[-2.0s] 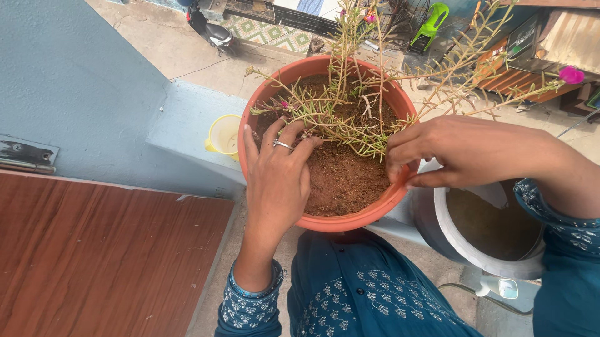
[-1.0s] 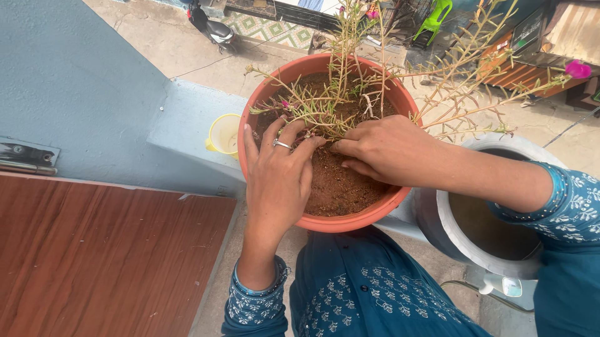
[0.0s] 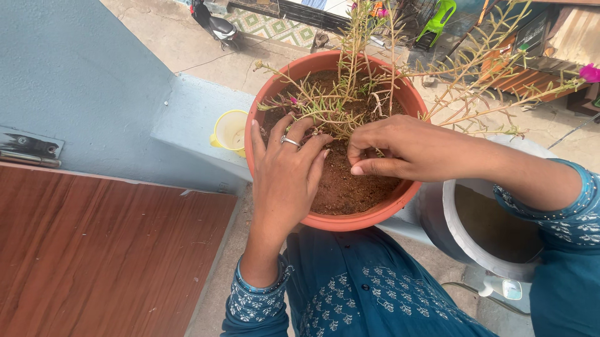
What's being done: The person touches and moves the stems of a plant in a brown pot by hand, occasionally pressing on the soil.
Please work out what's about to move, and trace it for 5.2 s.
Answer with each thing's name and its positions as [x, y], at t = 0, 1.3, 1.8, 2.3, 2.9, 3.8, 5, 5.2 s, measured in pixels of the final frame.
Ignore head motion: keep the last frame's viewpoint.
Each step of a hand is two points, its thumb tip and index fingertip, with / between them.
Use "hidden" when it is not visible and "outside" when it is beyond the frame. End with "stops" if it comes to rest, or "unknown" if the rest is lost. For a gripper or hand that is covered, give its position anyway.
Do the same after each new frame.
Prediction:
left hand: [322, 153]/[329, 138] [307, 151]/[321, 126] stops
right hand: [358, 173]/[361, 162] [348, 157]/[345, 143] [343, 158]/[338, 144] [347, 148]/[349, 137] [378, 171]/[367, 163] [365, 191]/[358, 183] [350, 161]/[340, 153] [353, 160]/[343, 152]

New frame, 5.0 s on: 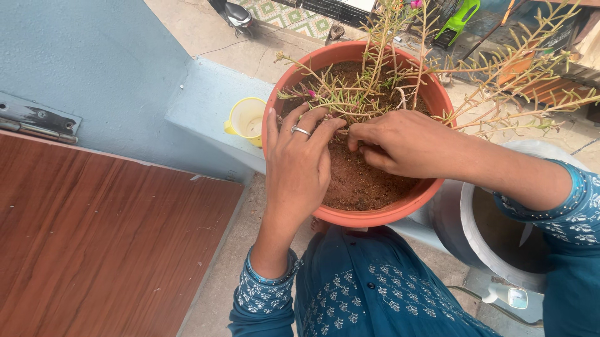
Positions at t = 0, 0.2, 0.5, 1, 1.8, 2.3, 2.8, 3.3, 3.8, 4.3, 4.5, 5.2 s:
left hand: [321, 144]/[341, 119] [322, 145]/[341, 120] [321, 144]/[341, 120] [320, 143]/[339, 122] [315, 145]/[339, 120] [281, 129]/[271, 94] [292, 156]/[305, 141] [305, 134]/[311, 129] [304, 138]/[314, 125] [302, 145]/[316, 126] [302, 146]/[315, 127] [302, 149]/[318, 137]
right hand: [365, 156]/[356, 147] [369, 155]/[359, 146] [358, 165]/[355, 154] [383, 187]/[371, 187] [375, 153]/[357, 132] [371, 141]/[345, 127] [354, 165]/[334, 140] [350, 172]/[334, 143] [361, 175]/[329, 149] [356, 172]/[333, 139] [354, 171]/[332, 138] [362, 176]/[336, 144]

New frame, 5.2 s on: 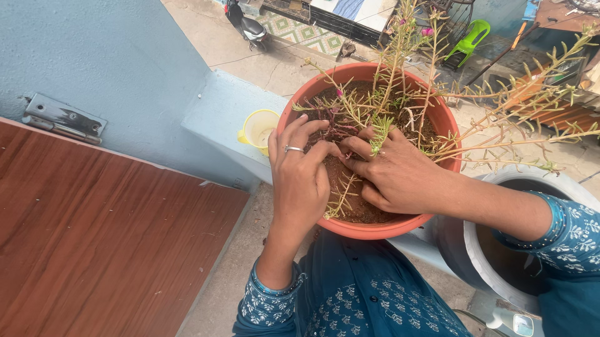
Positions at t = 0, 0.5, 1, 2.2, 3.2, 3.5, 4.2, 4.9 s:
green plant stems with pink flowers: [378, 110] [379, 110] [380, 110] [378, 110] [378, 112] [379, 112] [384, 117] [394, 109]
left hand: [315, 156]/[332, 146] [330, 182]/[336, 154] [332, 179]/[334, 155] [327, 182]/[332, 164] [336, 179]/[340, 157] [334, 181]/[338, 159] [342, 158]/[345, 157] [401, 153]/[417, 133]
right hand: [370, 185]/[346, 154] [370, 183]/[346, 156] [365, 182]/[349, 150] [366, 185]/[349, 169] [367, 177]/[343, 152] [369, 176]/[345, 150] [438, 150]/[434, 152] [450, 140]/[478, 110]

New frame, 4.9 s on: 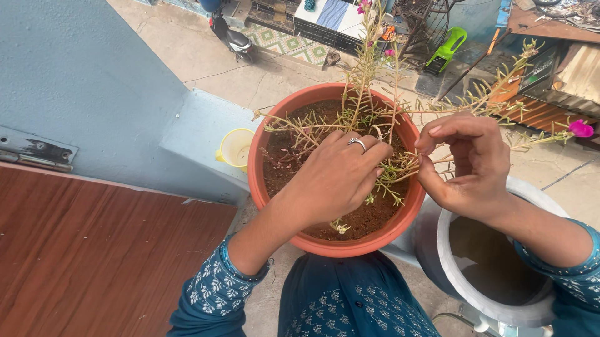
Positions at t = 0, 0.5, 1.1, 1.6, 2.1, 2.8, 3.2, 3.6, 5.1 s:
left hand: [370, 172]/[385, 152] [358, 184]/[388, 167] [366, 202]/[390, 184] [372, 193]/[373, 185] [368, 188]/[367, 164] [369, 186]/[362, 181] [366, 185]/[363, 180] [364, 186]/[362, 179] [359, 172]/[355, 173]
right hand: [417, 158]/[439, 130] [426, 156]/[464, 122] [431, 193]/[453, 167] [438, 198]/[435, 190] [413, 202]/[407, 189] [401, 171]/[402, 157] [395, 172]/[401, 160] [395, 170]/[395, 157] [398, 167]/[396, 158]

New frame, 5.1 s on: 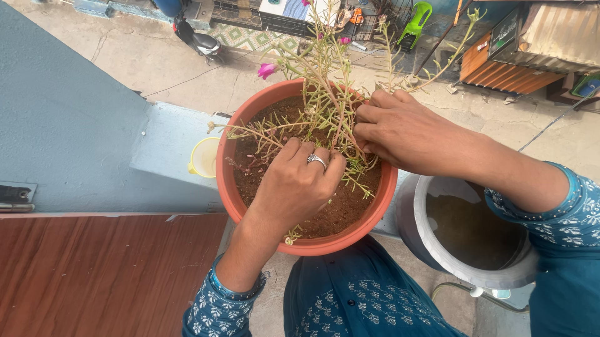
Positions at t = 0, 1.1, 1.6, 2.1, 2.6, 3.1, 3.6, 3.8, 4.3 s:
right hand: [368, 153]/[365, 144] [374, 161]/[372, 154] [373, 159]/[372, 153] [374, 160]/[375, 155] [372, 161]/[373, 158] [379, 152]/[362, 149] [380, 166]/[374, 150] [377, 166]/[378, 159] [379, 144]/[372, 130]

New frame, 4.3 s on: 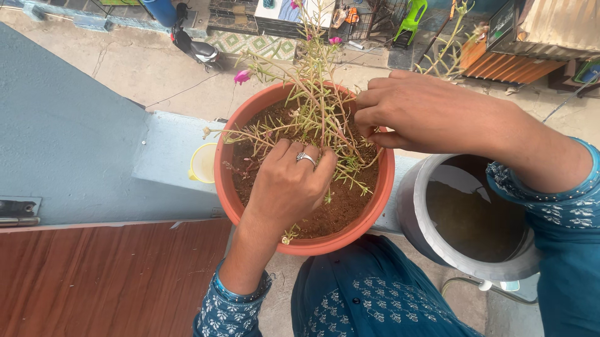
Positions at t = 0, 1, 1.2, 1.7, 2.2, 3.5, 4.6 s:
green plant stems with pink flowers: [319, 114] [311, 125] [312, 123] [311, 125] [312, 123] [303, 125] [309, 137]
left hand: [322, 164]/[323, 155] [324, 176]/[324, 158] [323, 176]/[324, 157] [323, 177]/[323, 158] [321, 176]/[321, 157] [328, 184]/[320, 158] [293, 247]/[294, 245]
right hand: [374, 142]/[366, 128] [374, 143]/[349, 135] [370, 131]/[355, 128] [388, 156]/[393, 141] [373, 143]/[376, 142] [352, 185]/[340, 175] [330, 156]/[334, 168]

